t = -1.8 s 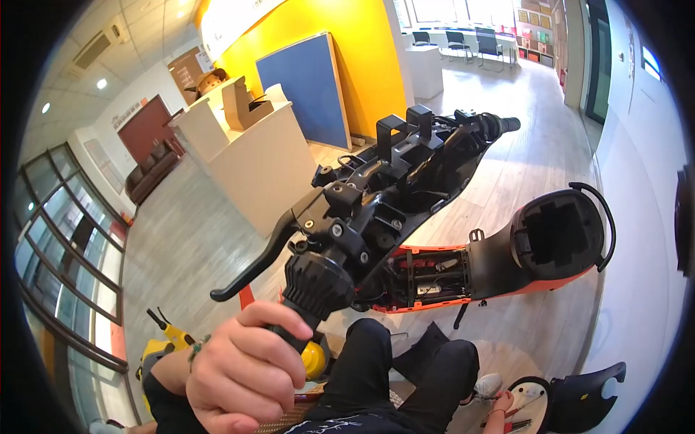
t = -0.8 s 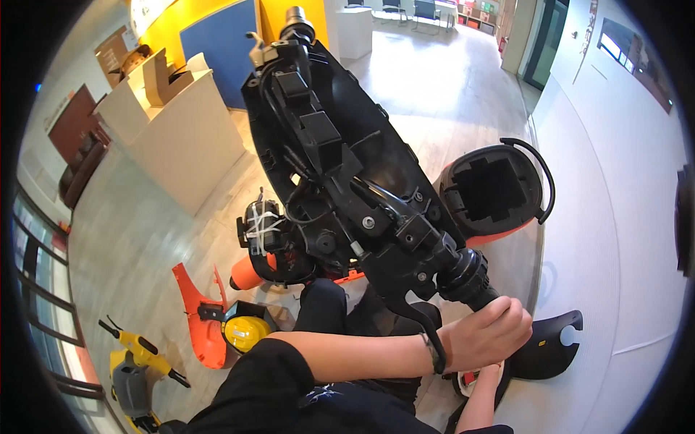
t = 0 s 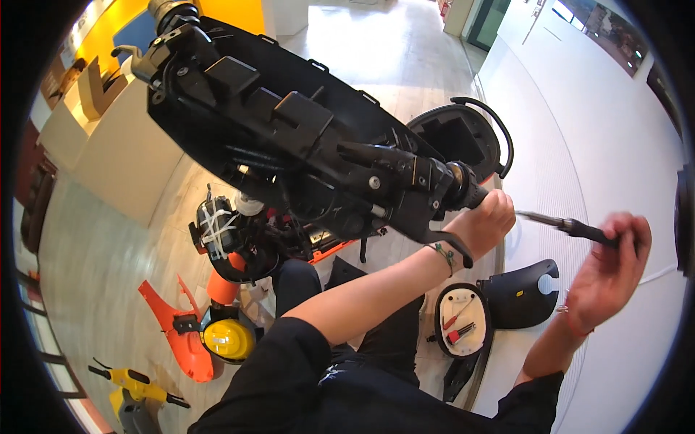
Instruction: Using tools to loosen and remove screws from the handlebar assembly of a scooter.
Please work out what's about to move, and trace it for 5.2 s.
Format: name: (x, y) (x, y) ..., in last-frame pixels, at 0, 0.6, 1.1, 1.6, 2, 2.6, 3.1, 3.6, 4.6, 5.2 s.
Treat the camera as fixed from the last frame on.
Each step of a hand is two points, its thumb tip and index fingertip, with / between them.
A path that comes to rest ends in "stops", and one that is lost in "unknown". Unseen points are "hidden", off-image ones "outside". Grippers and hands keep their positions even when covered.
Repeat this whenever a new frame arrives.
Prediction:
black scooter handlebar assembly: (304, 141) (292, 127) stops
black-handled screwdriver: (581, 229) (466, 167) (464, 148) (452, 152) (460, 148) (444, 146) (459, 124) (456, 140) (430, 130) (446, 122)
left hand: (495, 220)/(499, 206) (318, 318)/(321, 305) (307, 327)/(311, 315) (309, 326)/(313, 314) unknown
right hand: (630, 239)/(632, 214) (529, 141)/(516, 121) (508, 111)/(483, 94) (507, 122)/(478, 132) (523, 137)/(484, 130) (513, 137)/(464, 127) (512, 115)/(513, 55) (512, 102)/(485, 78) (518, 135)/(487, 123) (524, 91)/(498, 60)

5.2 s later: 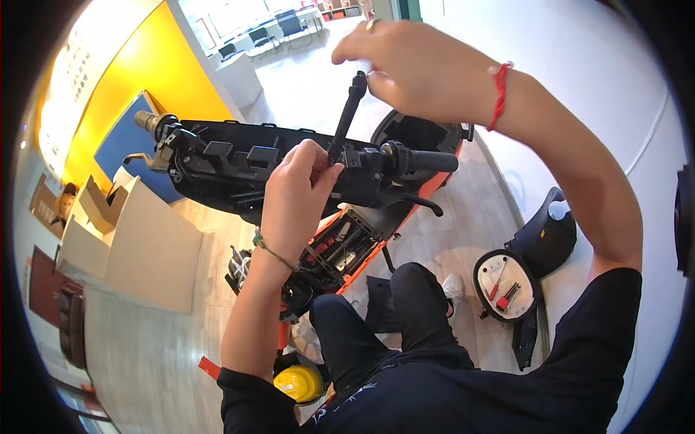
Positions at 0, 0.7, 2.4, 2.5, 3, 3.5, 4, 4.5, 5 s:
black-handled screwdriver: (345, 122) (346, 128) (362, 140) (360, 138) (346, 140) (345, 141) (350, 142) (351, 147) (357, 138)
left hand: (337, 166)/(319, 169) (322, 187)/(315, 168) (338, 182)/(328, 180) (339, 182)/(329, 179) (330, 182)/(321, 178) (325, 189)/(314, 188) (333, 192)/(326, 184) (335, 192)/(327, 181) (335, 185)/(326, 178)
right hand: (373, 72)/(348, 66) (351, 101)/(341, 84) (395, 110)/(372, 100) (393, 110)/(367, 103) (380, 108)/(342, 97) (366, 133)/(358, 106) (359, 103)/(339, 81) (397, 109)/(356, 108) (392, 110)/(352, 94)

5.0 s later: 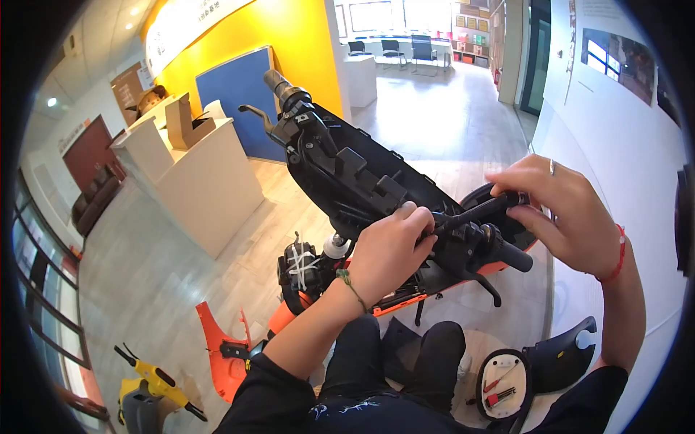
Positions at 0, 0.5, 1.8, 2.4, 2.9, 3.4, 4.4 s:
black-handled screwdriver: (476, 214) (474, 215) (486, 199) (478, 202) (478, 212) stops
right hand: (518, 210)/(499, 183) (516, 208)/(500, 179) (528, 184)/(501, 165) (523, 196)/(491, 191) (492, 197)/(501, 176) (509, 207)/(504, 188) (516, 211)/(496, 179)

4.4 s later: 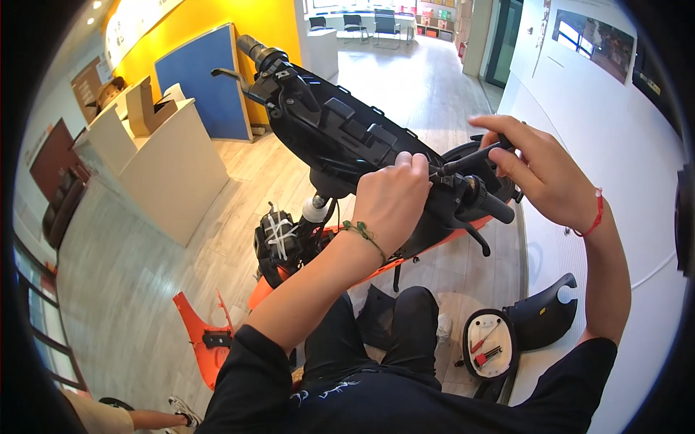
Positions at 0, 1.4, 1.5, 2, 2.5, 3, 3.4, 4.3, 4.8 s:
black-handled screwdriver: (467, 162) (471, 158) (466, 159) (462, 153) (526, 141) (511, 255) (478, 322) (464, 320) (462, 321)
left hand: (426, 185)/(410, 178) (425, 182)/(411, 174) (423, 181)/(410, 174) (424, 178)/(403, 176) (418, 185)/(405, 175) (417, 188)/(401, 178) (414, 183)/(404, 175) (411, 172)/(390, 171) (414, 165)/(391, 167)
right hand: (503, 156)/(481, 127) (504, 153)/(484, 140) (503, 153)/(482, 140) (480, 118)/(475, 114) (560, 118)/(541, 114) (552, 248)/(538, 244) (509, 313)/(500, 312) (493, 310)/(485, 311) (489, 312)/(482, 313)

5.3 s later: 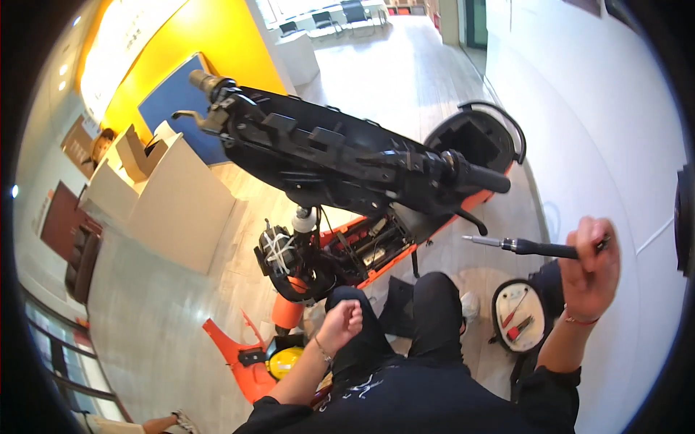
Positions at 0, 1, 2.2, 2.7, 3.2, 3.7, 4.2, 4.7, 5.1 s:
black-handled screwdriver: (538, 248) (266, 75) (263, 75) (261, 72) (259, 76) (249, 78) (258, 74) stops
left hand: (352, 303)/(353, 308) (365, 318)/(371, 327) (365, 318)/(372, 327) (366, 318)/(373, 327) (365, 318)/(372, 326) stops
right hand: (606, 248)/(585, 234) (254, 34)/(266, 45) (250, 34)/(262, 38) (239, 46)/(259, 34) (250, 55)/(265, 47) (238, 60)/(257, 49) (217, 48)/(264, 51) (213, 60)/(254, 47) (225, 40)/(254, 39)

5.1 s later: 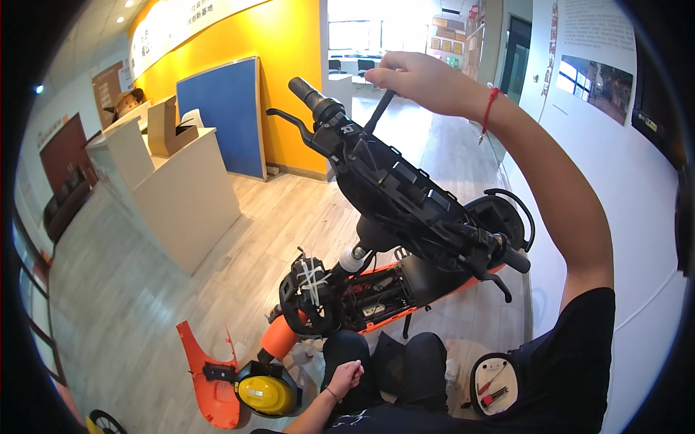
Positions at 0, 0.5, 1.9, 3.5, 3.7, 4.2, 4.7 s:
right hand: (374, 70)/(384, 80) (398, 82)/(374, 67) (383, 93)/(378, 83) (386, 86)/(388, 81) (380, 86)/(380, 88) (389, 87)/(380, 78) (400, 99)/(393, 92)

